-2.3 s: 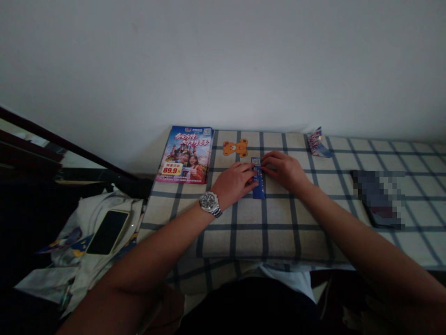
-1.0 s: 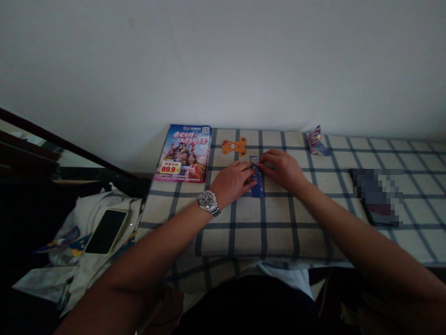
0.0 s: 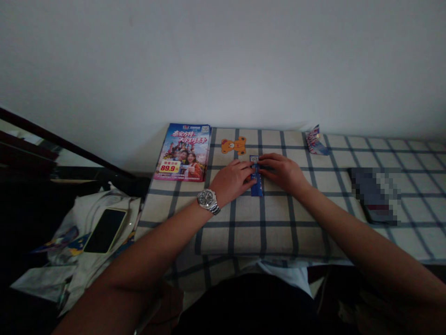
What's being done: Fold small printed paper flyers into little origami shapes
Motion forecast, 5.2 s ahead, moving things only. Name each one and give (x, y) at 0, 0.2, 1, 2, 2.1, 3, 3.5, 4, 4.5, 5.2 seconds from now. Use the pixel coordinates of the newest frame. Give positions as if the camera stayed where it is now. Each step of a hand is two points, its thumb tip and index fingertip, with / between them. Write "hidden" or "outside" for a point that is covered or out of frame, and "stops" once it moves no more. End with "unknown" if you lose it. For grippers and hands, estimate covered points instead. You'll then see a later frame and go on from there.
right hand: (261, 170)/(257, 165) (262, 172)/(258, 167) (263, 189)/(257, 177) (261, 194)/(258, 179) (262, 195)/(258, 179) (272, 213)/(261, 199) (273, 198)/(263, 189) (262, 175)/(263, 175) (261, 161)/(262, 162) (265, 159)/(266, 160)

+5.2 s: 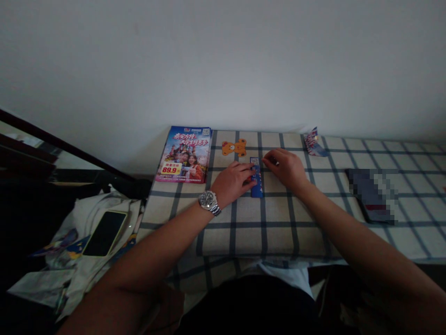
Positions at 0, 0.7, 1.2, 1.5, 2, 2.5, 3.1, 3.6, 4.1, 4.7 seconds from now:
folded blue printed paper flyer: (256, 178) (255, 177) (255, 177) (254, 166) (251, 167) (253, 168) (254, 168) (253, 163) (255, 165) (255, 166)
left hand: (256, 183)/(256, 174) (255, 183)/(256, 174) (257, 186)/(258, 182) (255, 183)/(257, 172) (248, 176)/(252, 166) (250, 175)/(254, 171) (250, 174)/(252, 172) (246, 168)/(249, 167) (250, 170)/(253, 169) (250, 173)/(254, 170)
right hand: (266, 160)/(266, 162) (262, 174)/(256, 170) (262, 174)/(257, 170) (264, 173)/(260, 170) (262, 175)/(259, 173) (262, 174)/(258, 172) (264, 173)/(259, 169) (261, 179)/(251, 168) (258, 179)/(251, 171) (261, 177)/(254, 174)

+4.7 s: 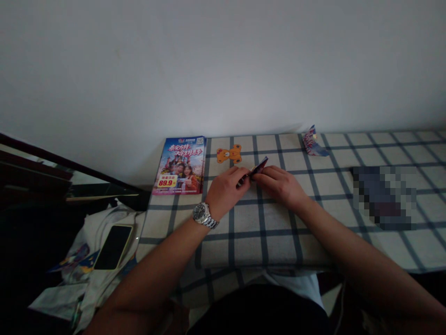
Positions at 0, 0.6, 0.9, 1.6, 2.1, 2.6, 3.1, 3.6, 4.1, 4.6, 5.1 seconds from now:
folded blue printed paper flyer: (252, 172) (251, 173) (250, 175) (246, 177) (245, 178) (246, 178) (247, 181) (248, 180) stops
left hand: (247, 180)/(250, 176) (243, 177)/(246, 174) (246, 180)/(247, 177) (239, 176)/(242, 173) (242, 180)/(243, 174) (239, 177)/(243, 171) (238, 178)/(249, 171) (240, 177)/(250, 168) (240, 170)/(248, 166) (246, 172)/(247, 167) (251, 179)/(247, 164)
right hand: (258, 184)/(251, 180) (258, 186)/(251, 182) (257, 185)/(252, 183) (256, 186)/(251, 183) (258, 184)/(251, 180) (258, 187)/(250, 183) (260, 186)/(253, 184) (264, 183)/(255, 180) (267, 183)/(255, 177) (268, 183)/(258, 180) (267, 174)/(259, 175)

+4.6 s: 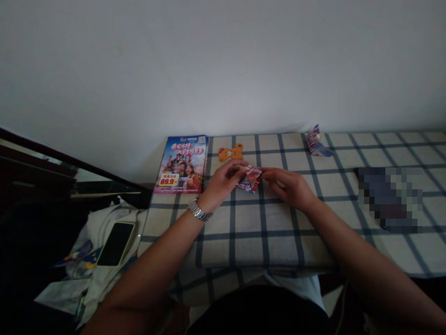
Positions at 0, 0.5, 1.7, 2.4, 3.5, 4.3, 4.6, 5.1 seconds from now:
folded blue printed paper flyer: (249, 178) (252, 178) (253, 186) (259, 187) (258, 191) (261, 196) stops
left hand: (248, 171)/(249, 166) (252, 178)/(249, 163) (248, 171)/(245, 179) (254, 179)/(252, 183) (257, 180)/(253, 183) (260, 183)/(257, 187) stops

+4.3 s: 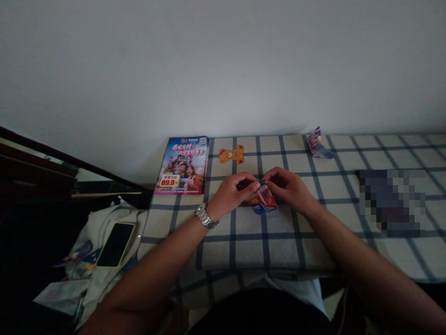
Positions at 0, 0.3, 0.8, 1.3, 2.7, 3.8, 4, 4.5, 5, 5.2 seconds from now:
left hand: (261, 185)/(258, 189) (262, 185)/(258, 190) (263, 187)/(258, 191) (262, 186)/(257, 191) (254, 179)/(250, 185) (258, 184)/(256, 187) (257, 183)/(255, 186) (258, 182)/(257, 182) (254, 178)/(252, 182) (254, 181)/(251, 184)

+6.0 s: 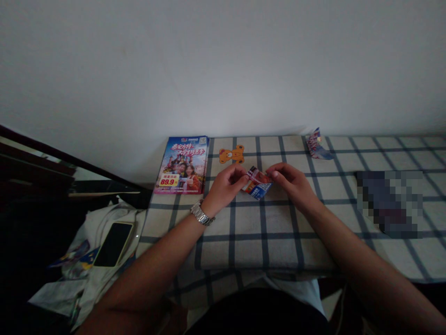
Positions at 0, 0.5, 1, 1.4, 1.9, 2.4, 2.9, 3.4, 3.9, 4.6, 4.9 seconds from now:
left hand: (250, 178)/(247, 179) (248, 179)/(243, 180) (254, 185)/(255, 175) (250, 180)/(250, 178) (248, 180)/(249, 178) (248, 179)/(248, 178) (249, 180)/(249, 178) (247, 181)/(250, 177) (247, 182)/(249, 168) (251, 179)/(249, 177) (252, 180)/(249, 177)
right hand: (271, 173)/(268, 175) (266, 179)/(266, 174) (263, 182)/(261, 174) (260, 183)/(261, 172) (260, 185)/(252, 174) (260, 185)/(254, 178) (260, 185)/(254, 180) (265, 179)/(260, 173) (262, 182)/(261, 176) stops

